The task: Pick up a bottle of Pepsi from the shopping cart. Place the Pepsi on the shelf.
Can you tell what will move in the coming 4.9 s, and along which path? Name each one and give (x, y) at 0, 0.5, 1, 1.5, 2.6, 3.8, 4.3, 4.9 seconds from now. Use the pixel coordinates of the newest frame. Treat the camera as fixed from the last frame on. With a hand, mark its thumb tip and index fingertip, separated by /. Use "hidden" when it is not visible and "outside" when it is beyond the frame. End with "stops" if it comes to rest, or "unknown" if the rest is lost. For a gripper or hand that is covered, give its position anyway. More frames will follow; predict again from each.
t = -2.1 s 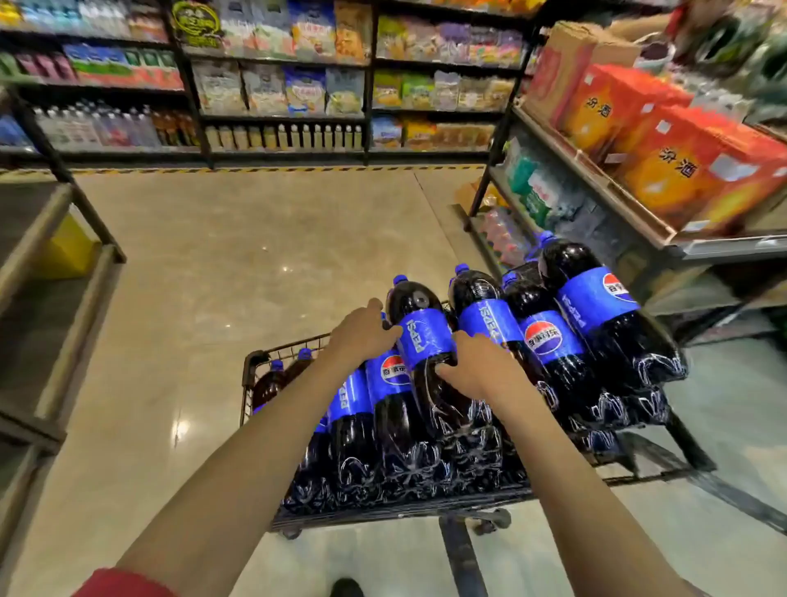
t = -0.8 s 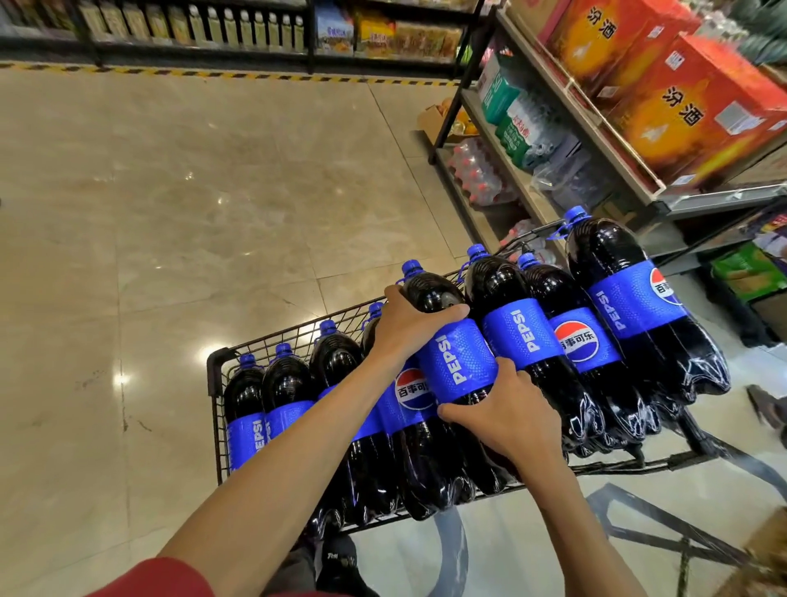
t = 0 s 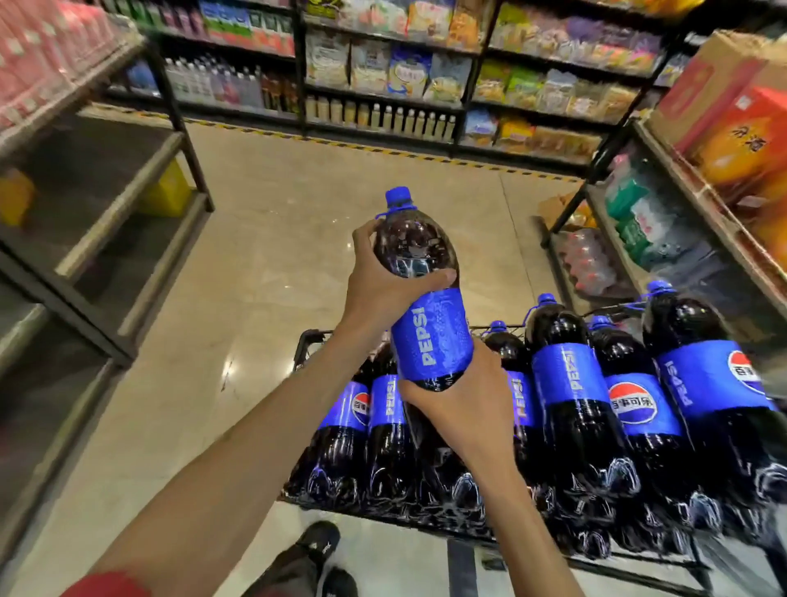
large Pepsi bottle: (430, 330) (148, 302) outside outside outside outside outside outside
left hand: (454, 278)/(391, 225) (146, 276)/outside outside unknown
right hand: (397, 381)/(446, 349) (149, 430)/(199, 314) outside outside outside outside outside outside

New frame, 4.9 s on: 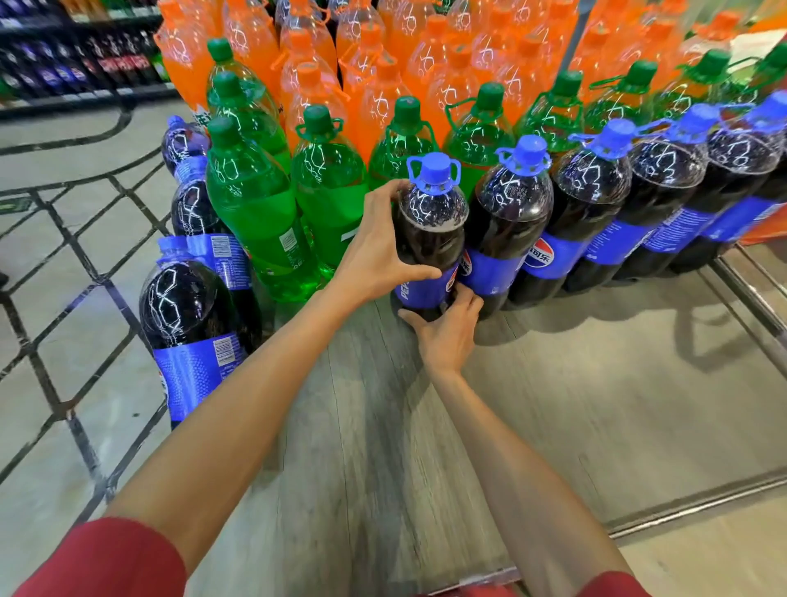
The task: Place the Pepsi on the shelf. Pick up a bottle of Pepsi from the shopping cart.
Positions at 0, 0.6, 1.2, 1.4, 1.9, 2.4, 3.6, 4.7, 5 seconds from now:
left hand: (437, 273)/(400, 188) (405, 271)/(383, 215) (472, 348)/(463, 302) (548, 380)/(537, 328) outside unknown
right hand: (398, 313)/(452, 287) (428, 321)/(455, 293) (550, 380)/(571, 339) (640, 442)/(659, 389) outside unknown

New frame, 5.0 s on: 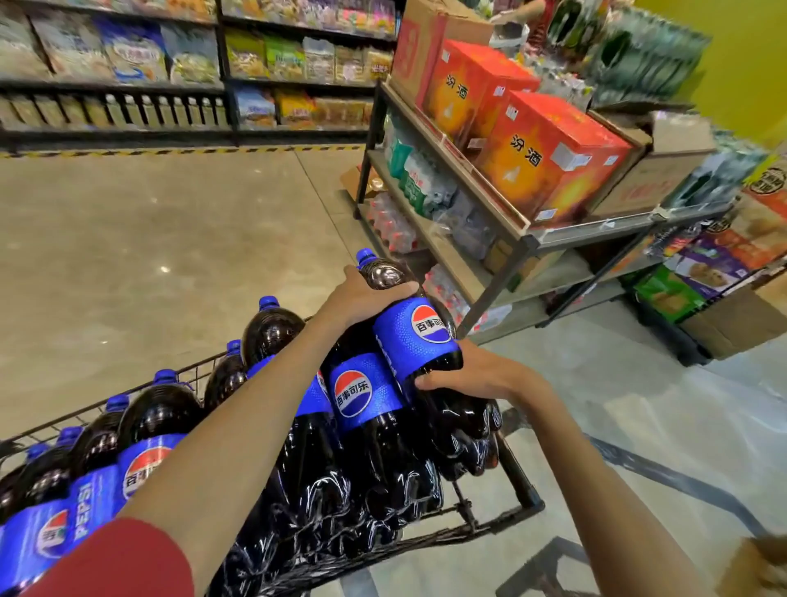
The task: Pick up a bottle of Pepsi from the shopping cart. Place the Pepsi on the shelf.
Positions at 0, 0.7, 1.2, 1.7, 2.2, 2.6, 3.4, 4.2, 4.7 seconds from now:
large Pepsi bottle: (425, 352) (431, 344) (425, 320) (248, 437) hidden hidden hidden hidden hidden
left hand: (417, 285)/(358, 274) (424, 266)/(372, 257) (414, 247)/(336, 217) (254, 356)/outside unknown
right hand: (414, 387)/(415, 364) (424, 374)/(436, 358) (434, 388)/(442, 347) (296, 562)/(302, 485) outside unknown

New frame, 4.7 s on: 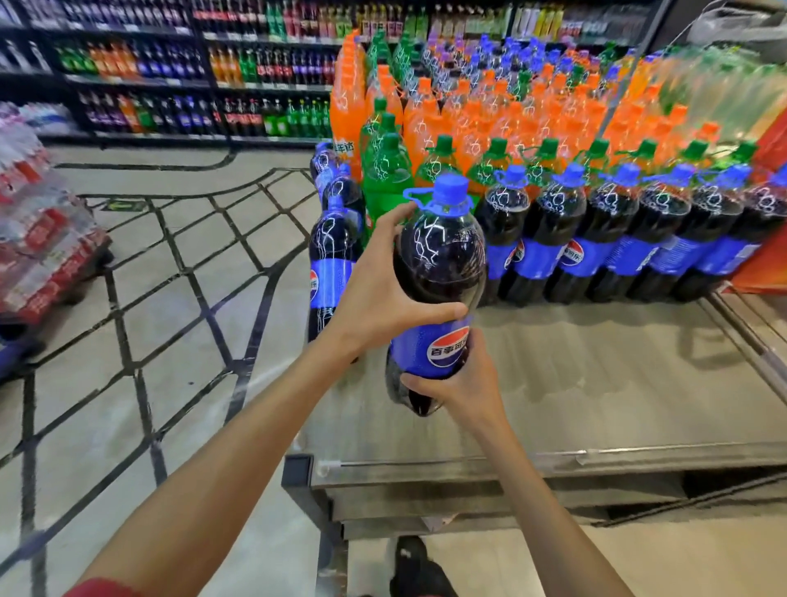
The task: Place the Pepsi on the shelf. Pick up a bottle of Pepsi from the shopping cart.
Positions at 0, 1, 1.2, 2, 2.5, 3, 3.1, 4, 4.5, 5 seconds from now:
large Pepsi bottle: (435, 299) (443, 248) (442, 249) (446, 239) (445, 230) (445, 234) (443, 237) (444, 238) (444, 238) hidden
left hand: (458, 310)/(416, 211) (459, 253)/(432, 195) (460, 253)/(434, 197) (459, 245)/(430, 193) (458, 239)/(428, 190) (450, 234)/(429, 187) (446, 229)/(427, 194) (463, 300)/(472, 270) (682, 531)/(713, 493) unknown
right hand: (402, 381)/(444, 337) (422, 298)/(451, 270) (422, 297)/(452, 269) (424, 282)/(465, 272) (423, 274)/(460, 267) (438, 280)/(460, 265) (443, 279)/(460, 266) (508, 342)/(534, 321) outside unknown

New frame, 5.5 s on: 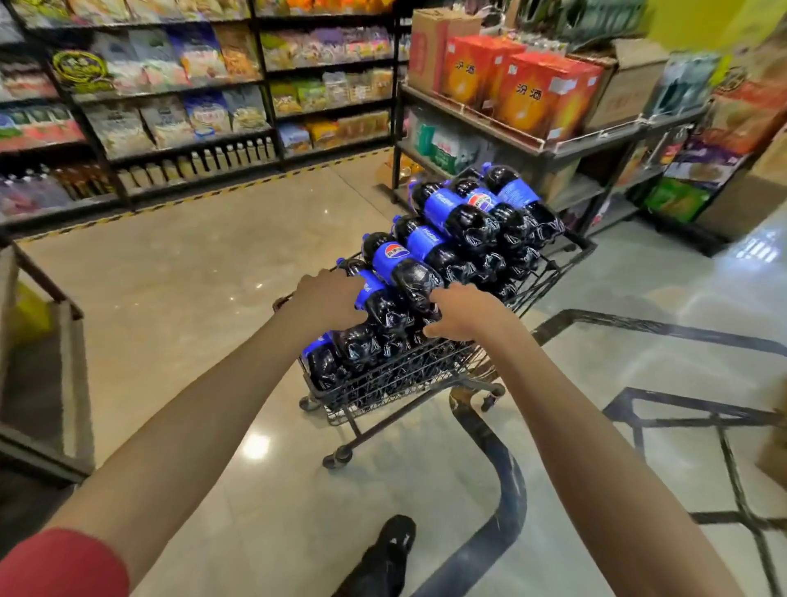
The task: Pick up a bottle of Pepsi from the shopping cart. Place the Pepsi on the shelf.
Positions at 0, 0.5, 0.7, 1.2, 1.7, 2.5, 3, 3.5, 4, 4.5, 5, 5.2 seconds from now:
large Pepsi bottle: (450, 213) (450, 213) (450, 213) (450, 213) (448, 213) (451, 211) (453, 206) (458, 199) (418, 173) (307, 235) (104, 474) outside
left hand: (364, 312)/(353, 294) (426, 233)/(415, 222) (430, 216)/(421, 207) (440, 194)/(424, 195) (435, 182)/(414, 198) (446, 175)/(419, 185) (448, 173)/(421, 170) (453, 166)/(422, 161) (427, 137)/(378, 123) (315, 194)/(226, 185) (93, 421)/outside outside
right hand: (426, 329)/(438, 299) (479, 244)/(488, 225) (483, 230)/(490, 213) (469, 218)/(475, 206) (450, 212)/(470, 202) (445, 215)/(469, 213) (456, 213)/(469, 201) (468, 208)/(473, 212) (439, 208)/(426, 189) (359, 278)/(319, 265) (228, 501)/(155, 473) outside/(56, 588)

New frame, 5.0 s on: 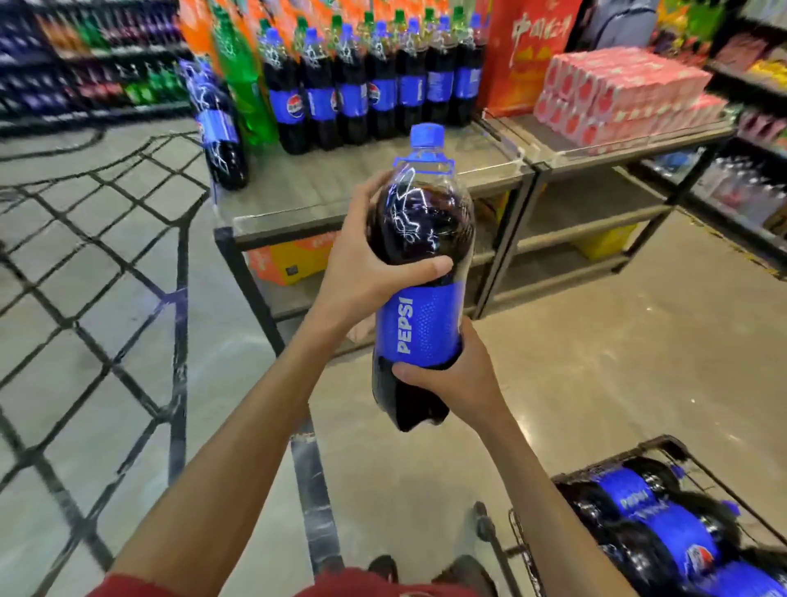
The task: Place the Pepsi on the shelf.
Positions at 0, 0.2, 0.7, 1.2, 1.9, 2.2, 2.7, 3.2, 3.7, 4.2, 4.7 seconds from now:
large Pepsi bottle: (419, 286) (355, 250) (300, 160) (268, 104) (247, 74) (245, 61) (246, 71) (247, 79) stops
left hand: (443, 262)/(394, 183) (374, 227)/(326, 160) (313, 144)/(270, 101) (275, 91)/(237, 61) (251, 62)/(227, 42) (250, 62)/(226, 29) (250, 70)/(231, 42) (252, 80)/(233, 53) (251, 78)/(233, 56) (252, 86)/(232, 58) (246, 80)/(225, 51)
right hand: (393, 371)/(428, 322) (342, 330)/(374, 288) (300, 235)/(319, 201) (271, 168)/(288, 144) (252, 130)/(269, 110) (244, 114)/(262, 94) (244, 120)/(270, 107) (246, 126)/(273, 118) (248, 126)/(274, 119) (248, 127)/(274, 119) (264, 125)/(279, 118)

